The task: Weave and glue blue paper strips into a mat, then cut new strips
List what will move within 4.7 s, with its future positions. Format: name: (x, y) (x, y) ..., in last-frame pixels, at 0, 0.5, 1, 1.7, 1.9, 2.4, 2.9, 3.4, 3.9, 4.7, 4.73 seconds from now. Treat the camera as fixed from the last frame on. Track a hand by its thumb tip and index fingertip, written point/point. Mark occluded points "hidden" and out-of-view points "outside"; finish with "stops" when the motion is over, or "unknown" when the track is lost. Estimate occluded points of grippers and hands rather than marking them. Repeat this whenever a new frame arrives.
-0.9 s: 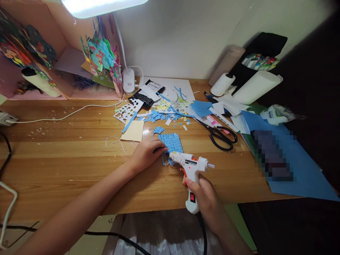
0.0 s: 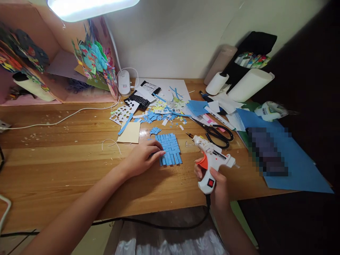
white and orange hot glue gun: (214, 160) (211, 159) (211, 159) (213, 175) (202, 174) (197, 169) (196, 169) (213, 165) (217, 160) stops
left hand: (164, 154)/(165, 156) (161, 155)/(163, 157) (172, 166)/(167, 151) (167, 148)/(165, 149) (166, 146)/(165, 147) (166, 147)/(165, 148) (167, 147)/(166, 149) (169, 152)/(168, 153) (172, 156)/(170, 157) stops
right hand: (208, 167)/(197, 164) (206, 166)/(194, 163) (206, 166)/(194, 162) (205, 183)/(197, 182) (197, 183)/(189, 183) (192, 176)/(186, 180) (192, 176)/(187, 180) (208, 173)/(199, 171) (210, 167)/(201, 164) stops

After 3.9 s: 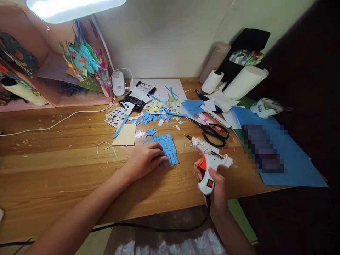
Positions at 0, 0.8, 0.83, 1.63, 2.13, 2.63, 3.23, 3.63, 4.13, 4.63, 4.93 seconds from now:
white and orange hot glue gun: (212, 159) (213, 159) (213, 159) (214, 166) (198, 169) (199, 167) (212, 168) (219, 166) (226, 165) (231, 168) (229, 167)
blue woven paper mat: (165, 149) (166, 149) (166, 149) (166, 150) (165, 149) (165, 149) (166, 149) (165, 149) (164, 151) (161, 125) (170, 148)
left hand: (168, 157)/(166, 159) (167, 157)/(165, 157) (167, 157)/(165, 157) (171, 149)/(169, 149) (169, 147)/(168, 148) (170, 148)/(167, 149) (170, 149)/(168, 150) (173, 152)/(171, 153) (170, 154)/(178, 144) (154, 113)/(151, 119) (165, 154)/(162, 150)
right hand: (206, 167)/(197, 165) (207, 166)/(199, 163) (207, 166)/(199, 164) (207, 173)/(198, 171) (194, 177)/(188, 178) (195, 176)/(190, 179) (206, 176)/(197, 177) (212, 173)/(199, 167) (220, 172)/(205, 169) (226, 174)/(208, 169) (224, 174)/(210, 170)

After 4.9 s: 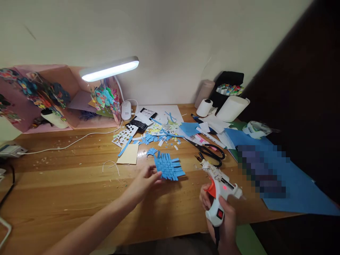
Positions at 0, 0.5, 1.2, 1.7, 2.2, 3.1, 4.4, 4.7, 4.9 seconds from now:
white and orange hot glue gun: (222, 186) (219, 192) (194, 203) (190, 199) (189, 199) (216, 202) hidden (197, 200) (196, 199)
left hand: (163, 172)/(162, 169) (165, 185)/(163, 181) (162, 177)/(162, 179) (162, 176)/(162, 178) (162, 177)/(161, 179) (163, 182)/(163, 184) (166, 176)/(166, 178) stops
right hand: (217, 193)/(205, 190) (214, 199)/(204, 197) (189, 211)/(186, 212) (184, 207)/(183, 208) (184, 206)/(183, 212) (208, 208)/(200, 210) unknown

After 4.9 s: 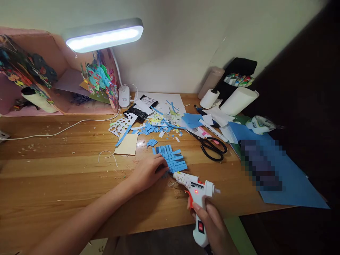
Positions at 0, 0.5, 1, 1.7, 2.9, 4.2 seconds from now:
white and orange hot glue gun: (197, 192) (208, 198) (227, 180) (212, 200) (223, 195) (236, 186)
blue woven paper mat: (171, 160) (171, 161) (171, 161) (172, 160) (172, 160) (151, 157)
left hand: (167, 168)/(166, 170) (168, 171)/(168, 173) (172, 178)/(169, 175) (172, 166)/(172, 167) (174, 171)/(174, 172) (163, 157)/(165, 154)
right hand: (193, 200)/(187, 200) (202, 204)/(193, 203) (222, 184)/(208, 182) (206, 207)/(199, 207) (215, 199)/(204, 196) (234, 191)/(218, 187)

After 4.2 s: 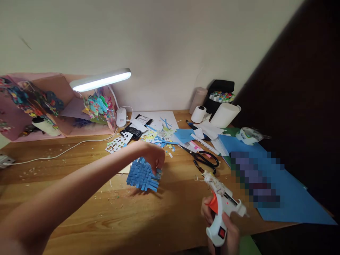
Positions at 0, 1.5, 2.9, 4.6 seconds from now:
white and orange hot glue gun: (225, 202) (196, 199) (198, 195) (198, 196)
blue woven paper mat: (144, 175) (154, 176) (156, 174) (155, 173)
left hand: (155, 175)/(157, 171) (151, 192)/(149, 191) (154, 188)/(153, 187) (152, 181)/(152, 185)
right hand: (222, 208)/(209, 205) (190, 208)/(183, 207) (192, 204)/(185, 203) (192, 203)/(184, 203)

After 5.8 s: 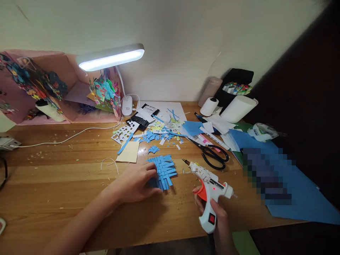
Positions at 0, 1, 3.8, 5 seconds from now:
white and orange hot glue gun: hidden (212, 189) (220, 189) (215, 190)
blue woven paper mat: (162, 172) (163, 170) (154, 183) (163, 166)
left hand: (161, 188)/(156, 183) (165, 182)/(166, 177) (164, 181)/(164, 164) (165, 173)/(162, 173)

